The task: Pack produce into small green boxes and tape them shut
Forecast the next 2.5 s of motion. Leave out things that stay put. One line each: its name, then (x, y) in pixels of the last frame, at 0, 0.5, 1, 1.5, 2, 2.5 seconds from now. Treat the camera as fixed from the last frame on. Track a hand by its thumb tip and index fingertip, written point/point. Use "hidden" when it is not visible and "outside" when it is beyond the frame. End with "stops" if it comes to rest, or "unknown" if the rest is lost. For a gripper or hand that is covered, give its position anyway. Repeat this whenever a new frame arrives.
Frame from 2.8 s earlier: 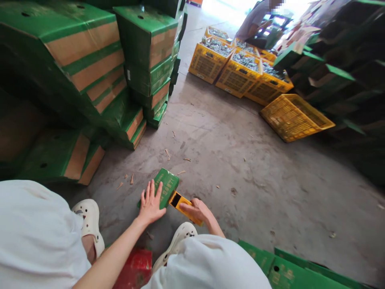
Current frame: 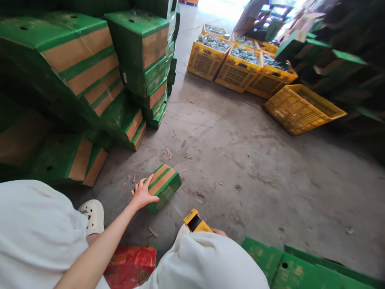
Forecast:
small green box with tape: (162, 187) (161, 185) (154, 182) (153, 182) (149, 179) (36, 146)
yellow tape dispenser: hidden (179, 205) (173, 194) (171, 188) (171, 177) hidden
left hand: (156, 199)/(152, 176) (152, 193)/(151, 174) (150, 175)/(148, 173) (150, 176)/(148, 175) (142, 179)/(143, 176) (39, 157)/(2, 151)

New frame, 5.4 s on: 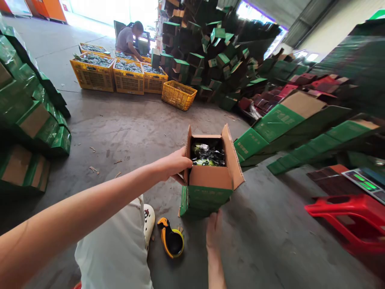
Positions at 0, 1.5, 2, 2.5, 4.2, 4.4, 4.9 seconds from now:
small green produce box: (209, 167) (191, 179) (88, 130) (86, 200) (85, 193) stops
small green produce box: hidden hidden hidden (168, 146) (129, 164) stops
plastic-wrapped green produce: (206, 158) (188, 184) (84, 125) (87, 196) (75, 195) (70, 198) (71, 196)
left hand: (193, 171)/(198, 157) (166, 195)/(174, 171) (53, 142)/(67, 120) (73, 197)/(83, 183) (60, 212)/(55, 199) stops

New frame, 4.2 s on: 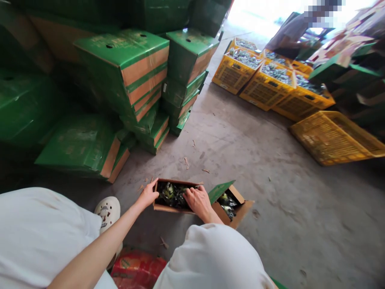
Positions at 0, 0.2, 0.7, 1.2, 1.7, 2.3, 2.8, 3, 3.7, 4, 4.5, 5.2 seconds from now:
plastic-wrapped green produce: (170, 193) (166, 191) (168, 190) (173, 190) (182, 188) (183, 188) (175, 192) (176, 189) (176, 193) stops
left hand: (156, 195)/(156, 178) (156, 193)/(157, 177) (156, 192)/(158, 177) (164, 182)/(169, 175) (171, 195)/(173, 189) (171, 194)/(171, 196) (167, 203)/(166, 208) (164, 198)/(165, 200) (164, 202)/(168, 201) (168, 198)/(171, 197) (177, 202)/(177, 203) (176, 201)/(176, 201)
right hand: (184, 192)/(186, 195) (168, 198)/(171, 185) (170, 197)/(172, 183) (179, 195)/(179, 185) (191, 190)/(184, 183) (191, 187)/(184, 182) (177, 200)/(177, 190) (177, 193)/(173, 188) (189, 199)/(183, 193) (183, 201)/(179, 201) (189, 202)/(181, 191) (188, 196)/(182, 192)

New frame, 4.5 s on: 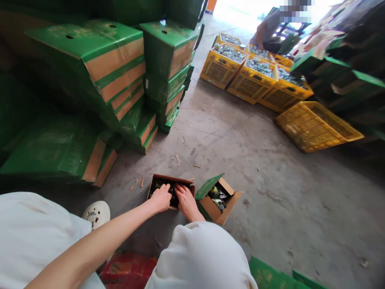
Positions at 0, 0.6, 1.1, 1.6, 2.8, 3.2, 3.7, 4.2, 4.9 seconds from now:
left hand: (167, 199)/(168, 199) (166, 198)/(167, 198) (167, 200)/(172, 191) (175, 199)/(182, 194) (157, 186)/(156, 169) (166, 187)/(157, 175) (165, 175)/(162, 177) (161, 184)/(160, 175) (159, 190)/(162, 179)
right hand: (180, 197)/(172, 188) (179, 192)/(173, 188) (181, 198)/(174, 185) (193, 195)/(197, 186) (184, 204)/(179, 195) (175, 213)/(177, 200) (176, 202)/(181, 203) (177, 198)/(186, 196) (182, 199)/(178, 189)

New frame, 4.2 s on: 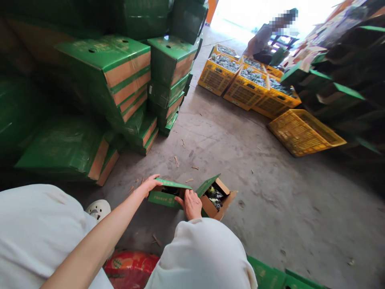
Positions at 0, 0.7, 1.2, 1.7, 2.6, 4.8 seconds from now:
left hand: (162, 183)/(161, 175) (160, 189)/(163, 179) (165, 175)/(165, 171) (157, 196)/(152, 199) (153, 198)/(152, 200) (165, 202)/(171, 193)
right hand: (177, 197)/(185, 195) (182, 198)/(178, 189) (189, 195)/(187, 189) unknown

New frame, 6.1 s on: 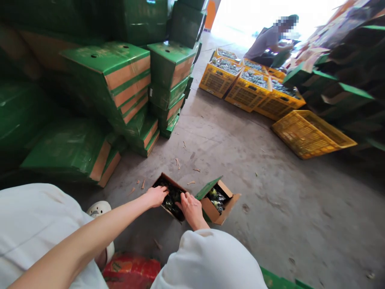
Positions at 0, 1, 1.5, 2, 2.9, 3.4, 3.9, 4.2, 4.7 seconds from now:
small green produce box: (170, 197) (169, 198) (170, 197) (165, 203) (166, 202) (162, 202) stops
left hand: (160, 198)/(169, 195) (153, 177)/(158, 171) (159, 190)/(159, 179) (153, 202)/(150, 180) (155, 198)/(153, 185) (153, 198)/(157, 187) (162, 220)/(170, 192) (163, 219)/(170, 193) (166, 218)/(170, 196)
right hand: (179, 202)/(181, 198) (179, 204)/(176, 198) (181, 210)/(181, 211) (174, 219)/(176, 204) (177, 219)/(177, 204) (172, 208)/(168, 195) (170, 216)/(172, 193) (171, 217)/(173, 193) (173, 208)/(171, 195)

